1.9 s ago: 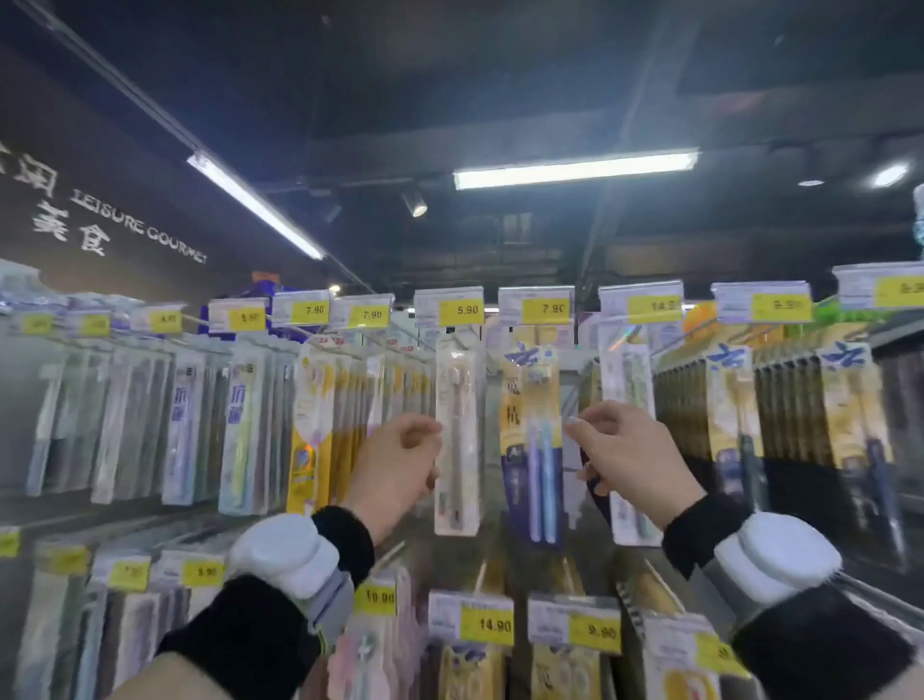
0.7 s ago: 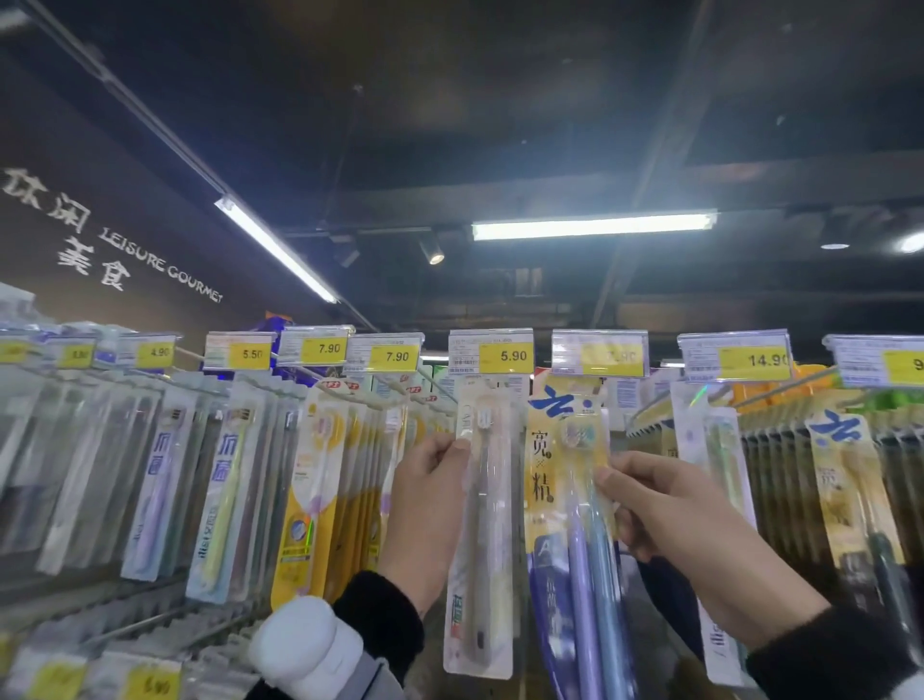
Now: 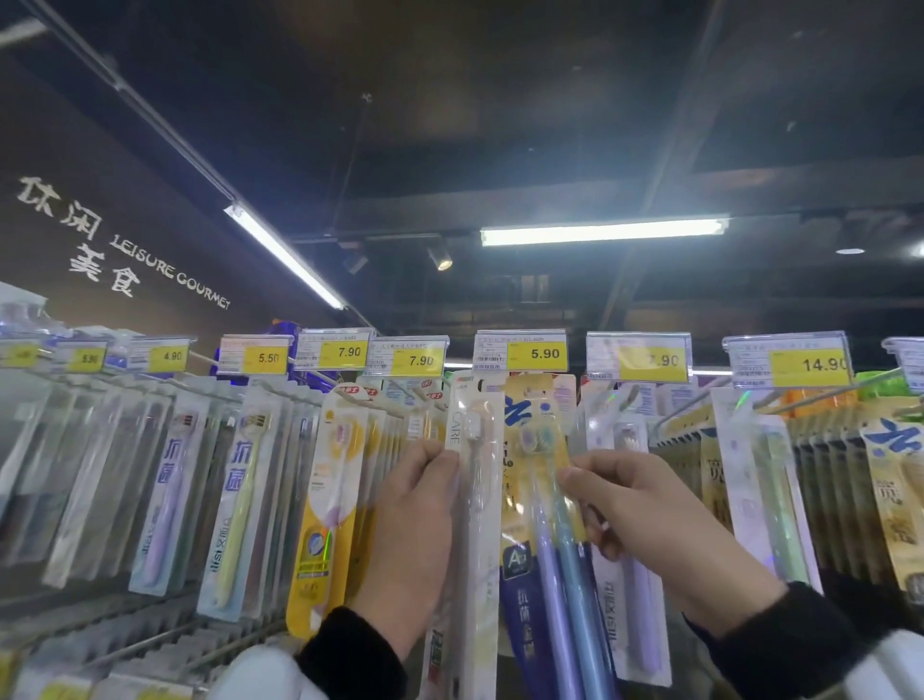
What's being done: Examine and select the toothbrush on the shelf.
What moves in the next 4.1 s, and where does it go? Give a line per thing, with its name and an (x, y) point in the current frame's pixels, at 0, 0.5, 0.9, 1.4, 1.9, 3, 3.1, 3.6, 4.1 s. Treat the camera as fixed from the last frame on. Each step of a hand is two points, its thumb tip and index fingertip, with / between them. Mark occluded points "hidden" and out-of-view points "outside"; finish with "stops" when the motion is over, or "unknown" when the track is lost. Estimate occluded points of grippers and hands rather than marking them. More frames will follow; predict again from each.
grey toothbrush in white pack: (471, 541) (484, 547) (586, 551) (645, 561) (644, 550) (619, 536) stops
purple and blue toothbrush twin pack: (553, 546) (538, 546) (506, 524) stops
green toothbrush in white pack: (772, 505) (772, 505) (772, 505) (772, 505) (772, 505) (772, 505) (803, 554) (833, 569) (858, 576)
dark toothbrush in gold and navy pack: (904, 512) (904, 512) (904, 512) (904, 512) (904, 512) (904, 512) outside outside outside
left hand: (453, 454)/(462, 477) (465, 462)/(469, 494) (566, 460)/(580, 479) (613, 444)/(635, 461) (609, 444)/(623, 457) (758, 491)/(750, 504) (780, 492)/(765, 503) (830, 506)/(803, 539) (805, 505)/(862, 528)
right hand: (560, 471)/(565, 503) (545, 471)/(543, 500) (620, 440)/(601, 503) (663, 442)/(682, 513) (661, 442)/(691, 507) (909, 503)/(918, 507) outside outside outside

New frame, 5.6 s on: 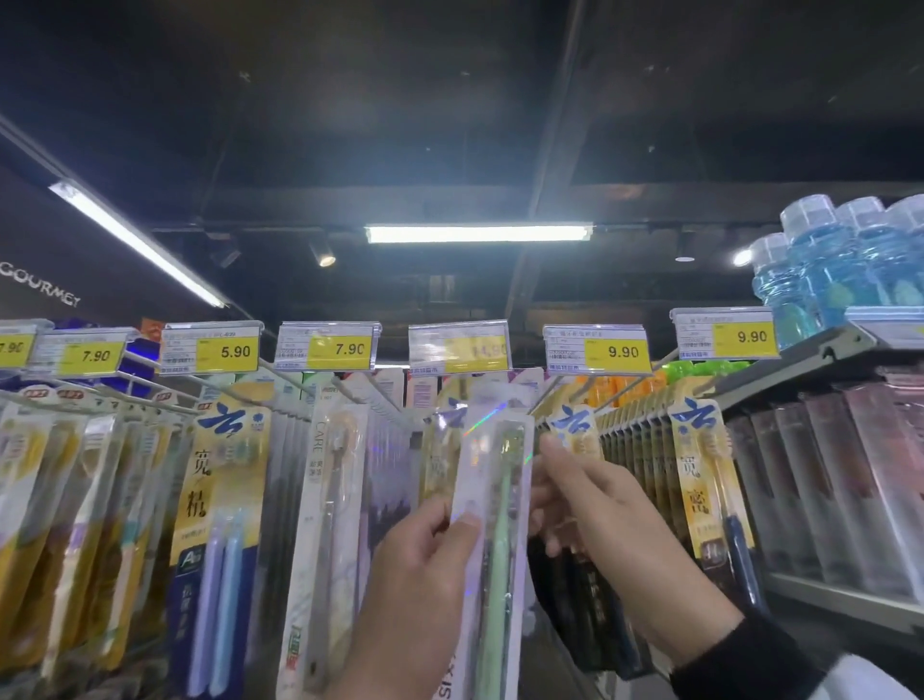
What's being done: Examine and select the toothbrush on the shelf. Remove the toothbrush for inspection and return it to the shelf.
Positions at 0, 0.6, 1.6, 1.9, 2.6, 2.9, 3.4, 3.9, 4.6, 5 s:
green toothbrush in white pack: (494, 546) (606, 550) (592, 531) (591, 512) stops
left hand: (481, 499)/(487, 517) (577, 462)/(564, 518) (575, 485)/(558, 490) (570, 499)/(550, 502) (628, 649)/(634, 656) outside outside outside outside outside
right hand: (538, 439)/(506, 490) (610, 416)/(589, 446) (712, 434)/(710, 463) (732, 448)/(743, 464) (774, 572)/(785, 573) outside outside outside outside outside

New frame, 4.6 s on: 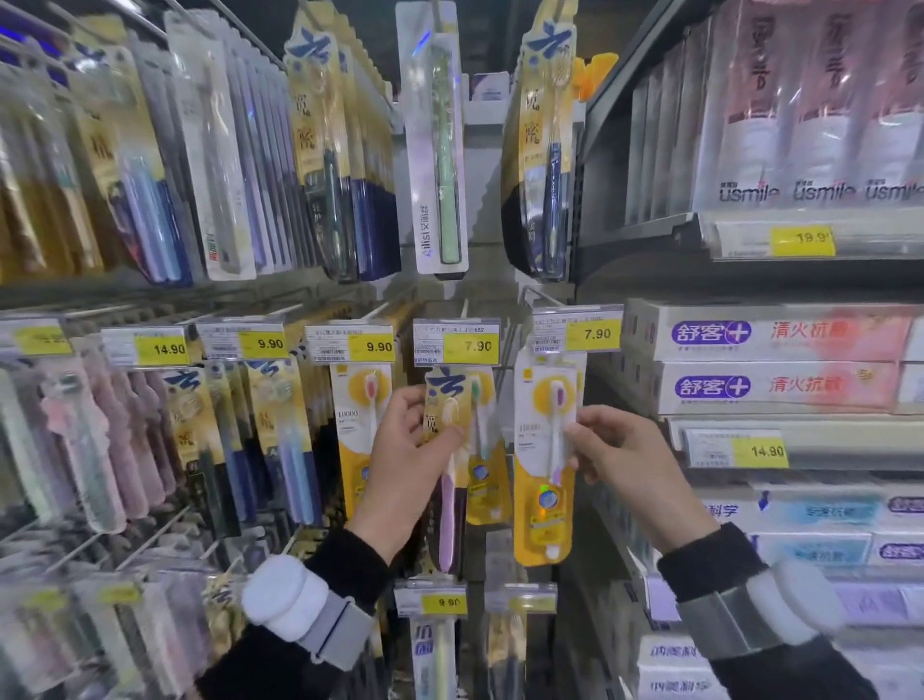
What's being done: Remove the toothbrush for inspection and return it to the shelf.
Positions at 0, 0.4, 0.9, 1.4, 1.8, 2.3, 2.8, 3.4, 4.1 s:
pink toothbrush in gold and black pack: (448, 473) (416, 476) (403, 481) (446, 492) (517, 482) (549, 454) (561, 444) (554, 425) (554, 425)
toothbrush in yellow and white pack: (546, 455) (497, 475) (481, 458) (458, 419) stops
toothbrush in yellow and white pack: (361, 426) (361, 426) (361, 426) (361, 426) (361, 426) (361, 426) (361, 426) (361, 426) (304, 430)
7.90 price tag holder: (577, 331) (577, 331) (577, 331) (577, 331) (577, 331) (590, 300) (584, 319) (580, 332) (580, 332)
left hand: (462, 432)/(448, 400) (431, 431)/(427, 359) (429, 432)/(419, 368) (474, 455)/(454, 398) (553, 433)/(523, 381) (577, 416)/(540, 365) (590, 404)/(564, 371) (497, 458)/(497, 444) (281, 412)/(232, 383)
right hand: (571, 424)/(558, 430) (507, 434)/(496, 443) (503, 419)/(491, 424) (498, 416)/(494, 424) (562, 398)/(544, 414) (627, 306)/(607, 314) (613, 335)/(589, 328) (504, 408)/(492, 421) (360, 408)/(369, 404)

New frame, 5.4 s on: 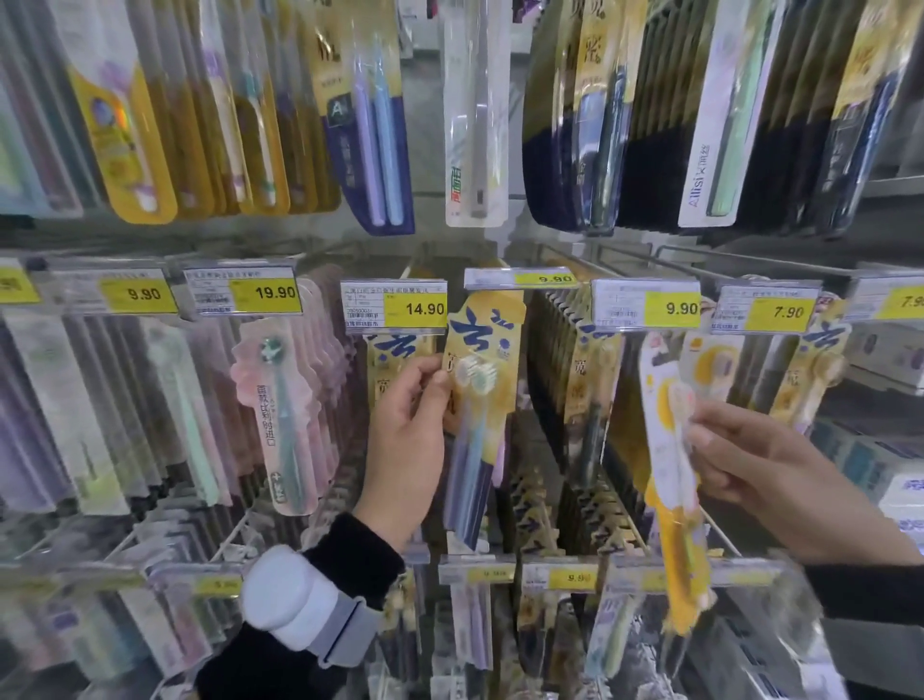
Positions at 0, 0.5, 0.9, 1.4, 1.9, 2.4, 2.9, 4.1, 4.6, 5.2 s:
purple and blue toothbrush twin pack: (476, 421) (467, 430) (459, 489) (439, 507) (436, 536) (441, 528) (449, 523) (457, 498) (460, 495) (474, 485)
toothbrush in yellow and white pack: (674, 476) (588, 481) (555, 443) (541, 444) (513, 411) (509, 411) (500, 371) stops
dark toothbrush in gold and black pack: (390, 375) (390, 375) (390, 375) (390, 375) (390, 375) (390, 375) (390, 375) (390, 375) (408, 404) (396, 442)
left hand: (441, 374)/(469, 373) (432, 383)/(455, 380) (429, 434)/(453, 434) (416, 444)/(432, 415) (422, 460)/(412, 402) (422, 449)/(409, 396) (429, 448)/(429, 401) (431, 433)/(438, 435) (398, 384)/(401, 387) (362, 387)/(377, 393)
right hand: (689, 436)/(667, 434) (600, 437)/(577, 430) (565, 401)/(551, 392) (537, 400)/(517, 394) (523, 367)/(506, 352) (538, 375)/(527, 363) (532, 387)/(534, 373) (461, 429)/(450, 413) (472, 421)/(460, 400) (478, 407)/(453, 401)

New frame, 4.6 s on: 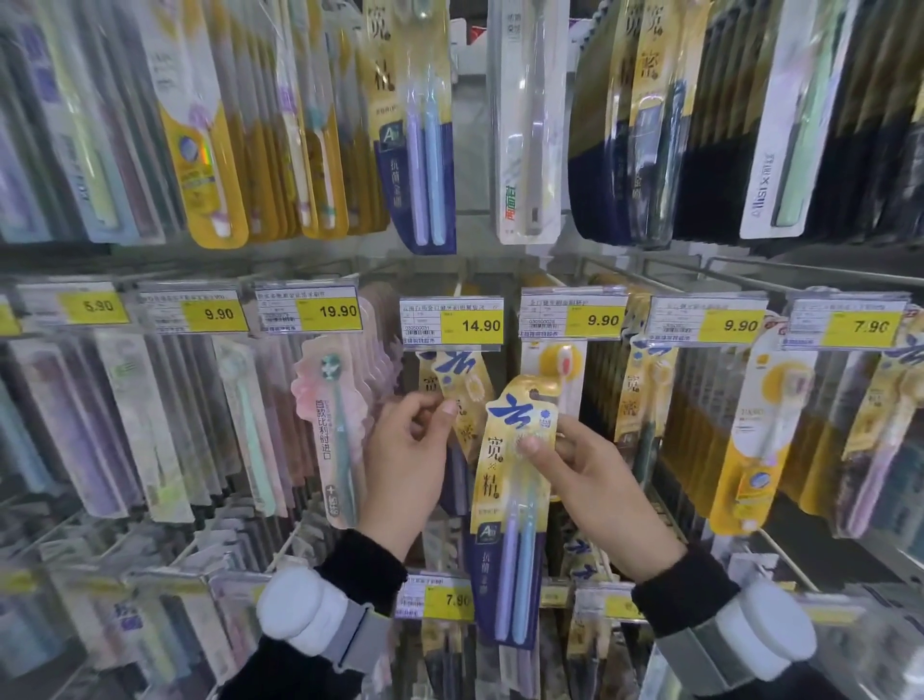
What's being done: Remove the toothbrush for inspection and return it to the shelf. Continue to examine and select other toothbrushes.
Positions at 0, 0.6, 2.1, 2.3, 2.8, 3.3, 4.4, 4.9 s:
purple and blue toothbrush twin pack: (513, 512) (527, 503) (467, 463) (473, 453) (445, 432) stops
dark toothbrush in gold and black pack: (459, 419) (448, 456) (405, 475) (414, 463) (567, 515) (677, 463) (697, 436) (692, 414)
9.90 price tag holder: (707, 319) (707, 319) (707, 319) (707, 319) (707, 319) (707, 319) (707, 319) (721, 293)
left hand: (450, 399)/(454, 403) (417, 402)/(431, 408) (386, 414)/(401, 429) (394, 405)/(409, 423) (538, 450)/(545, 465) (630, 421)/(640, 429) (637, 380)/(651, 383) (636, 386)/(649, 378)
right hand: (527, 437)/(514, 416) (533, 423)/(507, 416) (458, 372)/(465, 400) (456, 365)/(484, 415) (593, 418)/(558, 449) (672, 388)/(655, 405) (687, 347)/(672, 350) (717, 308)/(704, 320)

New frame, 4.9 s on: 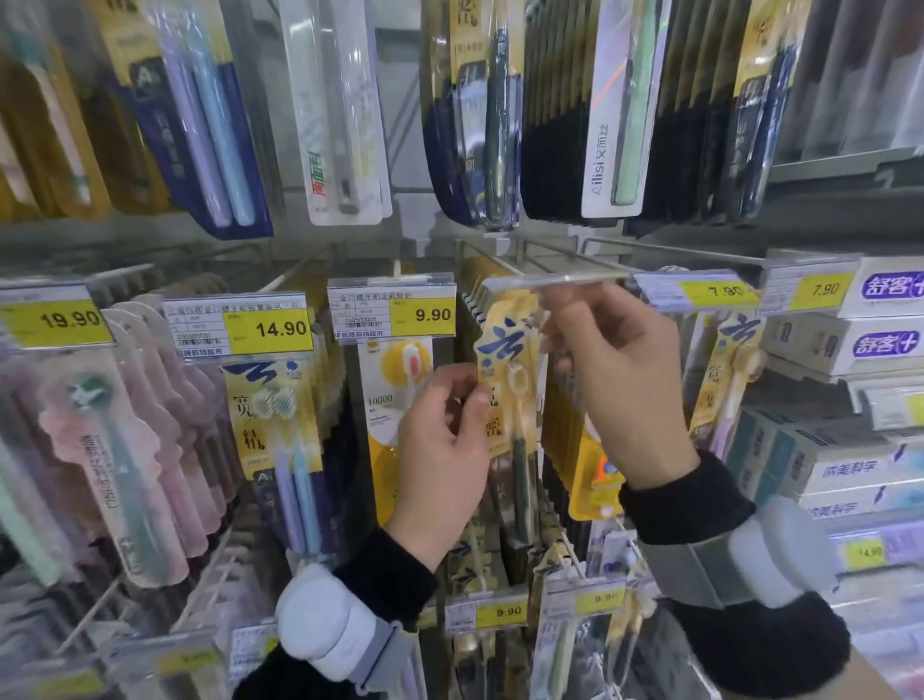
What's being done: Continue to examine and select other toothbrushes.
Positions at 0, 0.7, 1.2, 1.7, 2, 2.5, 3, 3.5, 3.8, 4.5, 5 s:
toothbrush in yellow and white pack: (394, 411) (394, 411) (394, 411) (394, 411) (394, 411) (394, 411) (402, 430) (425, 461) (526, 500) (659, 413) (659, 432)
dark toothbrush in gold and black pack: (513, 426) (518, 429) (526, 429) (524, 429) (519, 433) (521, 392) stops
9.90 price tag holder: (556, 280) (555, 263) (556, 272) (559, 268) (548, 306) stops
left hand: (486, 385)/(495, 377) (491, 392)/(502, 381) (504, 384)/(513, 380) (503, 382)/(513, 380) (497, 373)/(503, 374) (423, 421)/(414, 395) (380, 398)/(391, 406) (396, 420)/(408, 442) (497, 461)/(505, 489) (604, 401)/(612, 430) (602, 407)/(611, 428)
right hand: (556, 297)/(542, 310) (578, 272)/(547, 313) (578, 277)/(548, 321) (578, 274)/(546, 320) (564, 325)/(545, 328) (531, 383)/(514, 395) (432, 427)/(426, 403) (465, 419)/(447, 440) (553, 430)/(529, 450) (660, 365)/(644, 393) (767, 386)/(766, 372)

